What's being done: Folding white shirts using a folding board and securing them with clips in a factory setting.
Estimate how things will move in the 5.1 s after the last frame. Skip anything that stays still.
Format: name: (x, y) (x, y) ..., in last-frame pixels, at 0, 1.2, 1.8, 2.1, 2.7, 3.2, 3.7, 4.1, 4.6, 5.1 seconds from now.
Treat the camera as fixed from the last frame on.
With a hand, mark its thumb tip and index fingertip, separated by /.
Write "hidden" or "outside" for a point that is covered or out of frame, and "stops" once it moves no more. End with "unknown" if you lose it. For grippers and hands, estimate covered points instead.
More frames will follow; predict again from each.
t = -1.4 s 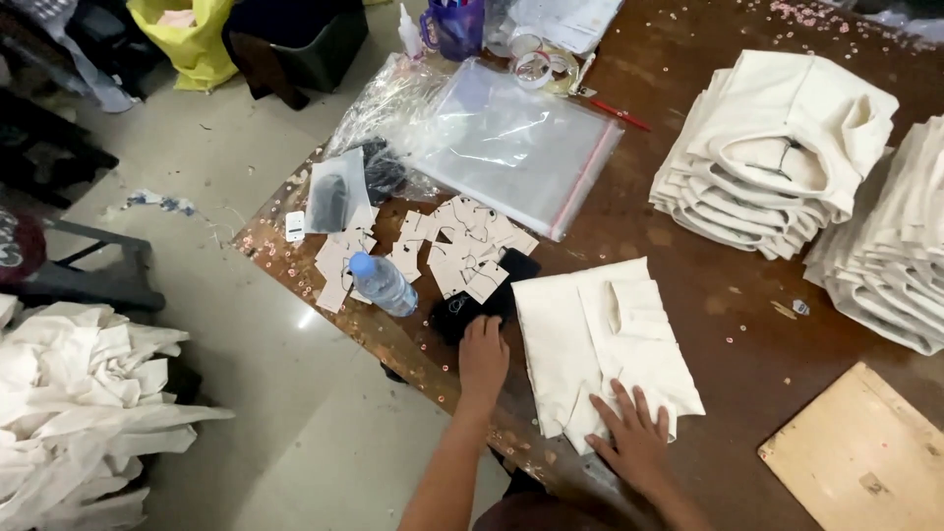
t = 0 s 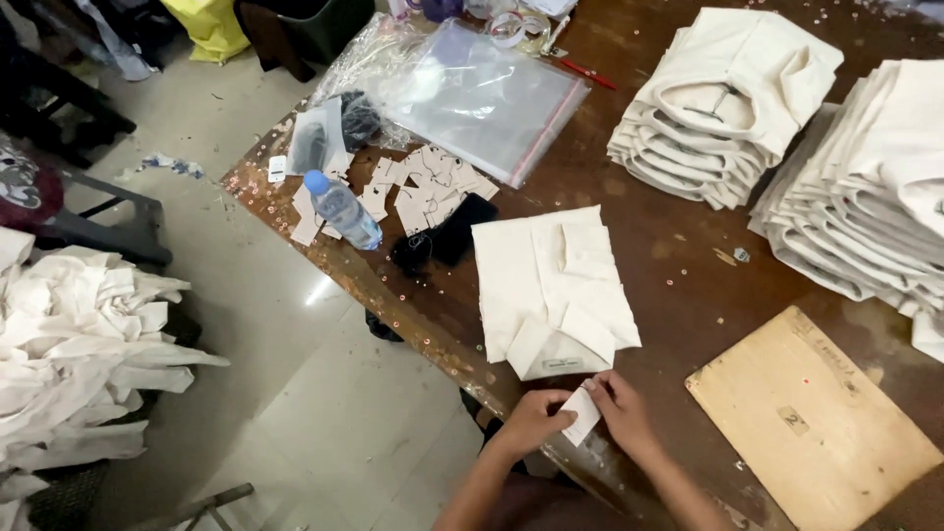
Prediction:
folded white shirt: (553, 292) (550, 272) (556, 313) (566, 341) (570, 347) stops
paper hang tag with black string: (580, 414) (689, 437) (682, 477) (660, 475) (676, 457) (679, 462) (669, 473) (659, 483) (645, 498) (651, 510)
left hand: (574, 411)/(589, 406) (555, 356)/(562, 330) (558, 406)/(586, 385) (587, 430)/(591, 417) (600, 423)/(611, 414) (602, 417)/(597, 425) (560, 375)/(560, 381) (578, 392)/(577, 385) (608, 424)/(609, 387) (608, 425)/(608, 382)
right hand: (591, 382)/(594, 396) (676, 381)/(680, 365) (637, 415)/(632, 422) (612, 424)/(613, 431) (602, 423)/(612, 433) (607, 441)/(604, 435) (617, 448)/(608, 441) (613, 449)/(614, 449) (621, 420)/(613, 416) (611, 420)/(608, 418)

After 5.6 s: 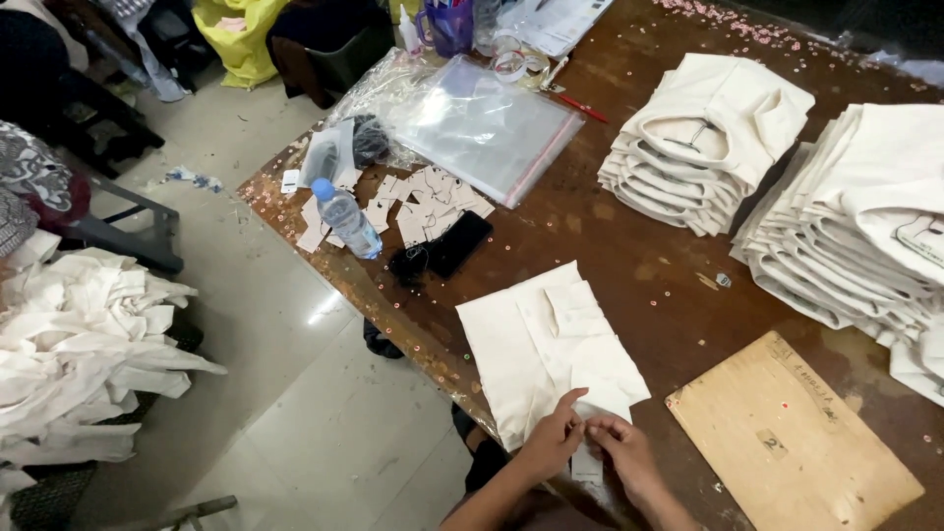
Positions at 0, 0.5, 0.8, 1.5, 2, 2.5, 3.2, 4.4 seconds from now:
folded white shirt: (550, 355) (550, 355) (550, 355) (550, 355) (548, 351) (548, 319) (546, 292) (610, 337)
paper hang tag with black string: (586, 463) (581, 465) (580, 465) (586, 444) (565, 426) (548, 356) (548, 356) hidden
left hand: (583, 426)/(587, 389) (586, 424)/(585, 395) (588, 424)/(591, 411) (537, 438)/(549, 402) (556, 443)/(568, 414) (543, 430)/(546, 390) (530, 369)/(532, 348) (568, 379)/(557, 352)
right hand: (590, 429)/(585, 427) (591, 430)/(588, 427) (598, 427)/(598, 436) (609, 436)/(610, 435) (570, 437)/(558, 419) (586, 418)/(595, 392) (579, 393)/(581, 364) (655, 356)/(660, 344)

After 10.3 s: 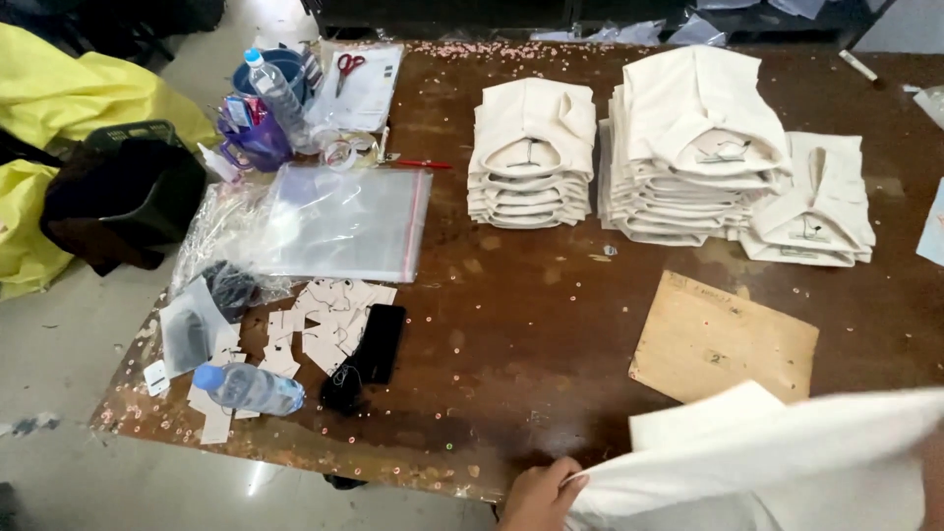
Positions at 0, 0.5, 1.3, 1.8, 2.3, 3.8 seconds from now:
white long-sleeved shirt: (752, 465) (601, 387) (632, 393) (622, 359) (628, 354) (611, 360)
left hand: (582, 478)/(577, 481) (431, 486)/(422, 491) (528, 367)/(524, 338) (519, 322)/(509, 300) (577, 275)/(582, 267) (622, 371)/(610, 343)
right hand: (894, 320)/(891, 319) (464, 334)/(453, 306) (691, 415)/(708, 403) (683, 334)/(702, 321) (685, 338)/(706, 321) (848, 369)/(867, 359)

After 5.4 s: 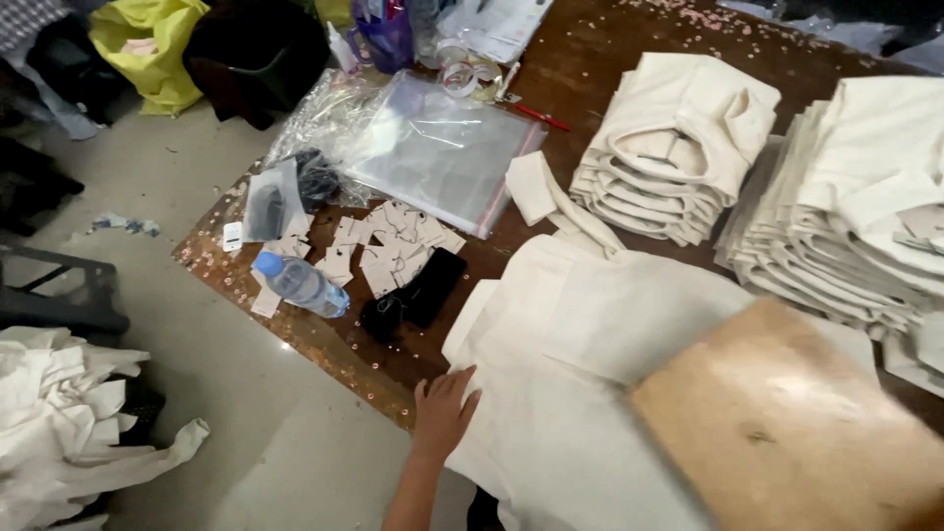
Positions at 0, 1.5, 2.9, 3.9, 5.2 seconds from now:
white long-sleeved shirt: (634, 383) (634, 383) (682, 445) (697, 406) (735, 402)
wooden folding board: hidden (518, 336) (539, 345) stops
left hand: (477, 392)/(473, 368) (452, 343)/(441, 325) (455, 506)/(453, 502) (598, 467)/(607, 433) (635, 448)/(646, 422)

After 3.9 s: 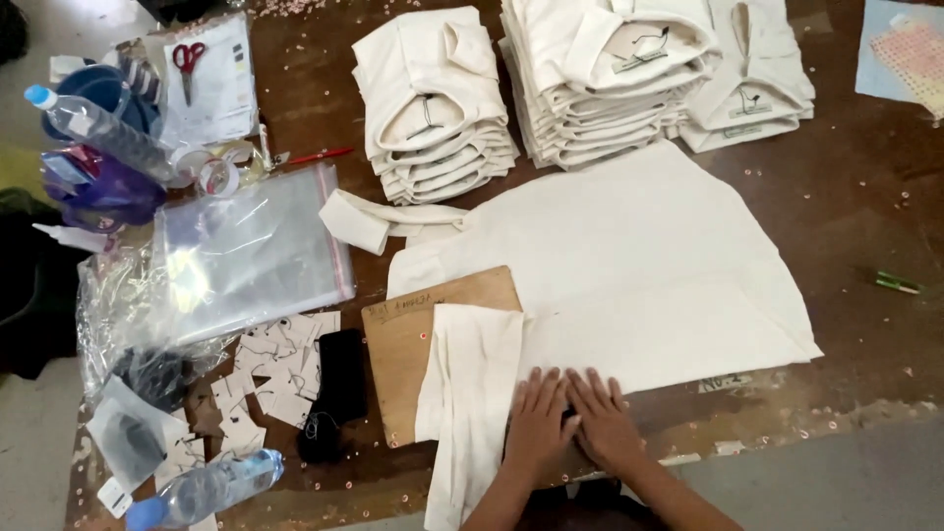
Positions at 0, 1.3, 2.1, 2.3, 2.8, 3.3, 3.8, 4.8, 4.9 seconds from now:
white long-sleeved shirt: (605, 295) (636, 264) (625, 283) (614, 290) (618, 303) (612, 295) (607, 289) (617, 322) (617, 322)
left hand: (574, 408)/(561, 373) (590, 364)/(584, 336) (580, 386)/(580, 356) (468, 445)/(453, 423) (533, 419)/(533, 423) (505, 404)/(492, 383) (450, 405)/(453, 387) (505, 387)/(488, 363) (491, 365)/(477, 341)
right hand: (568, 411)/(567, 371) (722, 257)/(718, 255) (756, 332)/(763, 301) (703, 352)/(703, 326) (577, 459)/(547, 412) (624, 249)/(608, 239) (719, 336)/(698, 308) (711, 350)/(723, 315) (712, 320)/(726, 289)

